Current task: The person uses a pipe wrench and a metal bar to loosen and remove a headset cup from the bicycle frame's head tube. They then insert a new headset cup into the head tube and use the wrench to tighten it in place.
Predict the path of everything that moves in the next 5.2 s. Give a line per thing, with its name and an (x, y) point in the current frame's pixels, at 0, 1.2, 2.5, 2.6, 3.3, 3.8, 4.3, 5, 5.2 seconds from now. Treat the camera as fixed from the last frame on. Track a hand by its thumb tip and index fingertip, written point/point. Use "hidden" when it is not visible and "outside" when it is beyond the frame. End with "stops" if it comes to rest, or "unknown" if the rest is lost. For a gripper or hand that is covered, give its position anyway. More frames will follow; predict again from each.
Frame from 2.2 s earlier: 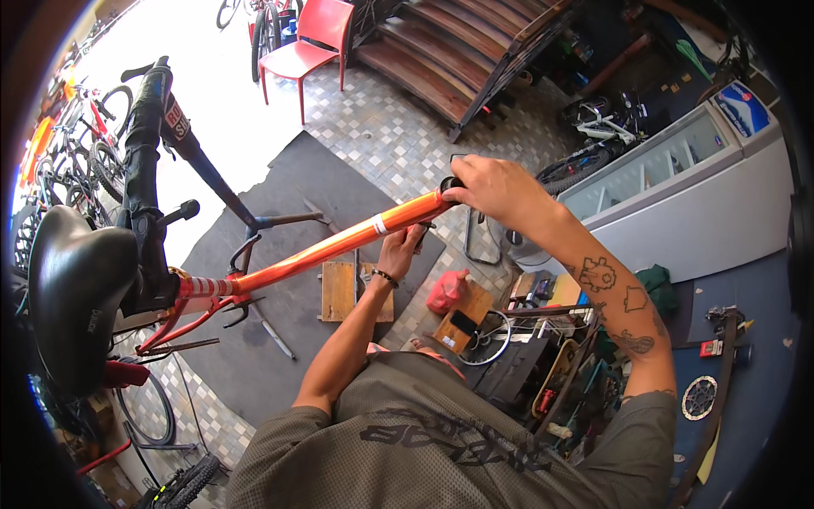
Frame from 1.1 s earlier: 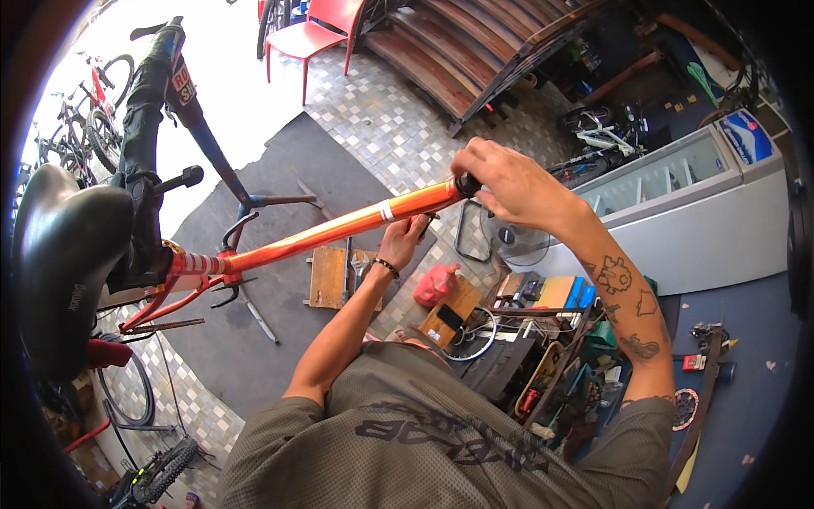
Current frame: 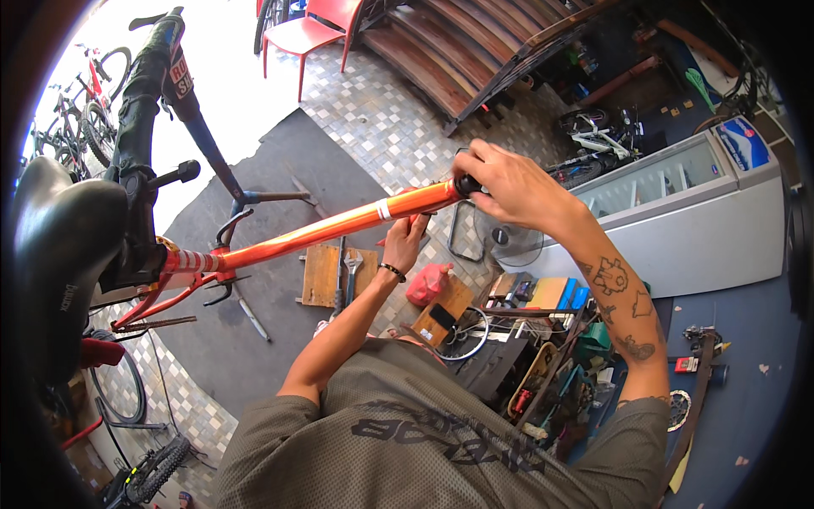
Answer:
black headset locknut: hidden hidden (462, 486) (458, 485) (533, 292) (493, 181) (493, 170) (472, 182) (470, 185)
orange-red bicycle fork: (420, 221) (375, 204) (374, 190) (369, 193) (400, 210) (411, 220) stops
left hand: (423, 213)/(423, 224) (385, 163)/(386, 175) (390, 152)/(385, 156) (380, 165)/(378, 170) (404, 208)/(401, 215) (419, 218)/(415, 221) (418, 222)/(412, 213) (412, 215)/(405, 200) (413, 216)/(410, 204)
right hand: (472, 198)/(470, 170) (492, 467)/(484, 465) (460, 484)/(466, 488) (455, 485)/(461, 489) (518, 283)/(515, 284) (470, 177)/(474, 180) (491, 174)/(486, 166) (484, 196)/(472, 171) (480, 194)/(467, 174)

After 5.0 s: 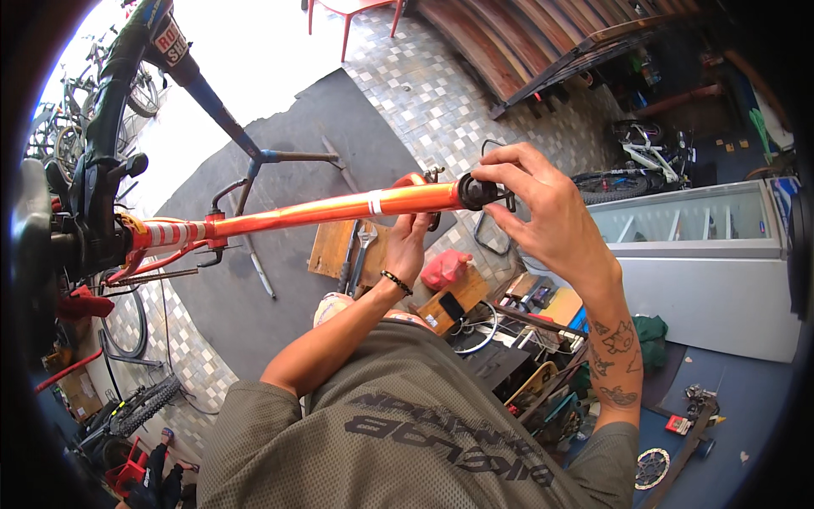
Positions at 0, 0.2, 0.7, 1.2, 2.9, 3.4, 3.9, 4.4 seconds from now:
left hand: (422, 205)/(420, 186) (424, 206)/(425, 192) (424, 206)/(429, 203) (426, 206)/(431, 196) (426, 210)/(426, 195) (427, 206)/(421, 186) (428, 207)/(427, 190) (425, 204)/(433, 201)
right hand: (497, 207)/(487, 174) (493, 205)/(479, 178) (491, 205)/(475, 181) (487, 203)/(490, 176) (480, 204)/(499, 183) (485, 194)/(499, 164) (478, 203)/(501, 180) (498, 196)/(509, 172)

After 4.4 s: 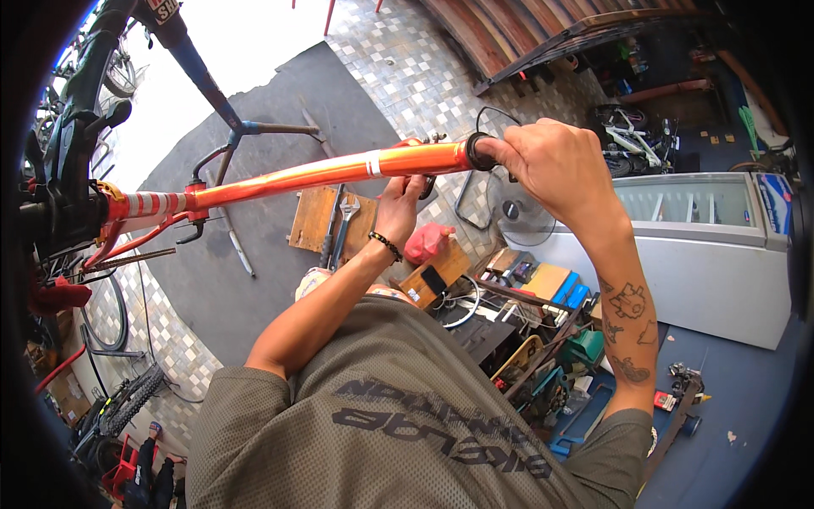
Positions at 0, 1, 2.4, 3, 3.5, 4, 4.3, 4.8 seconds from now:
black headset locknut: (485, 150) (493, 150) (495, 155) (492, 152) (493, 154) (491, 159) (475, 188) (475, 188)
left hand: (418, 170)/(424, 168) (422, 169)/(427, 168) (422, 175)/(426, 174) (421, 170)/(430, 166) (423, 170)/(431, 166) (415, 183)/(422, 179) (336, 258)/(334, 256) (340, 255)/(323, 236)
right hand: (500, 159)/(513, 137) (489, 158)/(510, 140) (504, 171)/(490, 133) (499, 169)/(487, 135) (501, 168)/(491, 134) (499, 175)/(503, 143) (432, 293)/(439, 291) (426, 378)/(428, 379)

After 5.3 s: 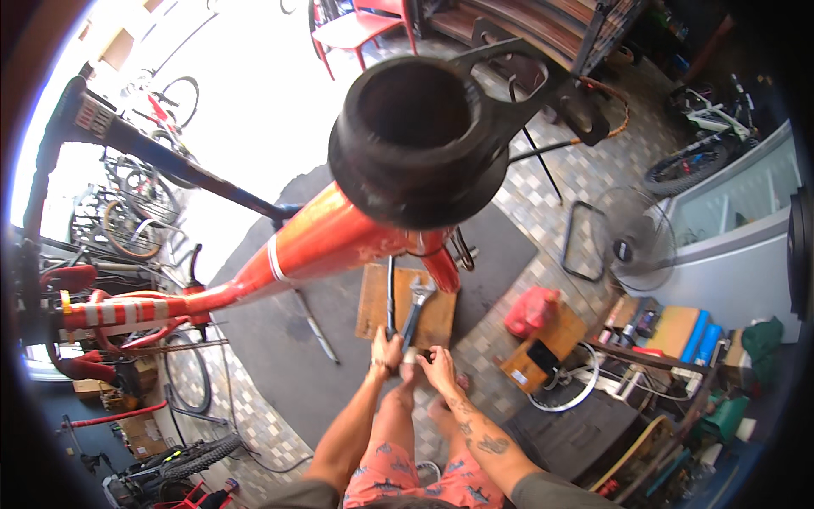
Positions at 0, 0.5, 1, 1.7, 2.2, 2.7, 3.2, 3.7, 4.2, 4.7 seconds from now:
large adjustable wrench with black handle: (416, 305) (426, 316) (697, 343) (600, 132) (552, 108) (535, 106) (579, 117) (623, 158) (624, 211) (630, 238)
black metal bar: (390, 295) (396, 356) (419, 317) (397, 312) (405, 315) (413, 320) (430, 311) (438, 306) (446, 304) (455, 295)
black headset locknut: (410, 112) (410, 112) (410, 112) (410, 112) (410, 112) (465, 191) (496, 156) (526, 128) (524, 125) (530, 120)
left hand: (397, 336)/(390, 328) (388, 429)/(381, 398) (421, 381)/(418, 365) (401, 371)/(390, 346) (415, 378)/(405, 356) (425, 382)/(416, 359) (444, 381)/(432, 359) (457, 388)/(452, 368) (473, 386)/(465, 365) (503, 382)/(488, 364)
right hand: (417, 357)/(433, 353) (418, 341)/(431, 337) (651, 402)/(640, 398) (682, 151)/(694, 134) (632, 83)/(647, 52) (614, 70)/(625, 29) (661, 106)/(681, 107) (735, 213)/(716, 239) (734, 320)/(698, 344) (716, 359)/(675, 380)

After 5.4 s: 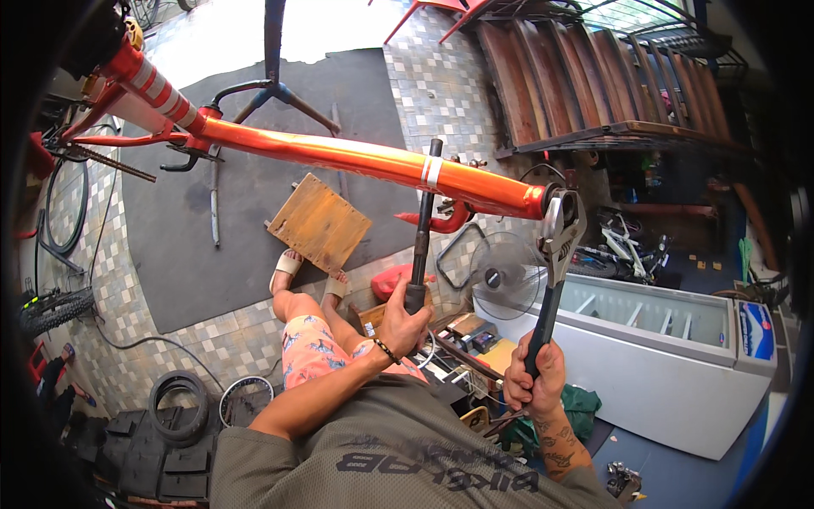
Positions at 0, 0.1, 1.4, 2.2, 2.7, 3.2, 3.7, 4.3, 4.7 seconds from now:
large adjustable wrench with black handle: (557, 265) (556, 269) (574, 288) (601, 146) (583, 164) (566, 238) (517, 351) (514, 300) (508, 316)
black metal bar: (424, 223) (425, 223) (374, 219) (311, 239) (311, 252) (299, 263) (335, 211) (415, 215) (415, 215)
black headset locknut: (560, 204) (560, 204) (574, 233) stops
black metal headset bracket: hidden hidden (553, 194) (534, 205) (529, 229) (504, 246) (504, 246) (504, 246) (483, 292)
left hand: (432, 307)/(425, 284) (433, 308)/(426, 284) (356, 281)/(356, 261) (331, 316)/(319, 307) (322, 331)/(309, 321) (302, 299)/(280, 285) (311, 276)/(297, 256) (427, 242)/(397, 205) (401, 252)/(420, 212)
right hand: (555, 345)/(522, 354) (550, 348)/(517, 356) (574, 352)/(555, 353) (542, 226)/(552, 205) (519, 248)/(541, 216) (520, 281)/(531, 257) (492, 362)/(491, 366) (490, 323)/(485, 324) (485, 338)/(482, 340)

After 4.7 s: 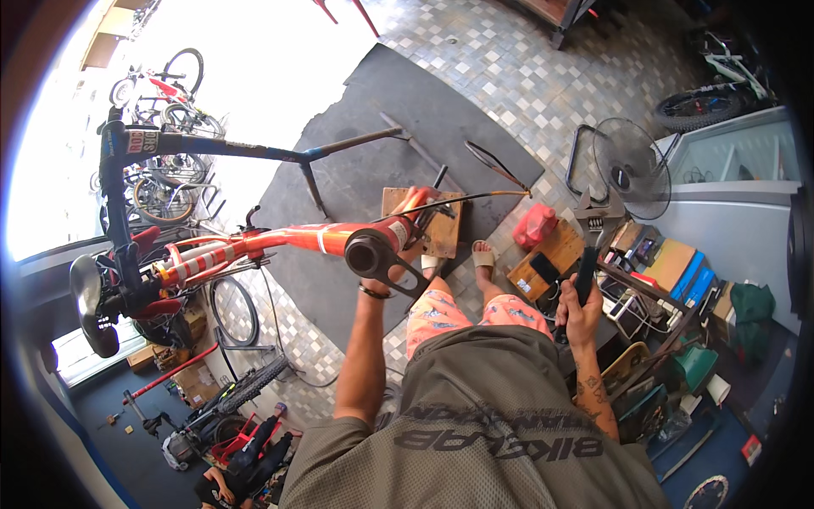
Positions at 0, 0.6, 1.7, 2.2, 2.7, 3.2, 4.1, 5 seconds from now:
large adjustable wrench with black handle: (591, 242) (589, 232) (597, 249) (606, 252) (605, 255) (586, 241) (594, 249) (592, 255)
orange-red bicycle fork: (412, 211) (404, 198) (418, 189) (423, 184) (418, 182) (418, 179) (418, 179) (428, 175)
black metal headset bracket: (407, 280) (421, 210) (418, 159) (386, 222) (403, 134) (427, 143) (397, 113) (427, 185)
left hand: (424, 237)/(415, 195) (428, 208)/(419, 200) (432, 185)/(425, 183) (414, 204)/(408, 197) (424, 161)/(405, 162) (442, 177)/(423, 160) (425, 152)/(376, 152) (437, 185)/(426, 171)
right hand: (566, 282)/(570, 283) (563, 275)/(566, 275) (573, 287)/(573, 289) (581, 290)/(583, 291) (580, 293)/(581, 293) (565, 286)/(567, 285) (574, 290)/(576, 292) (572, 296)/(575, 298)

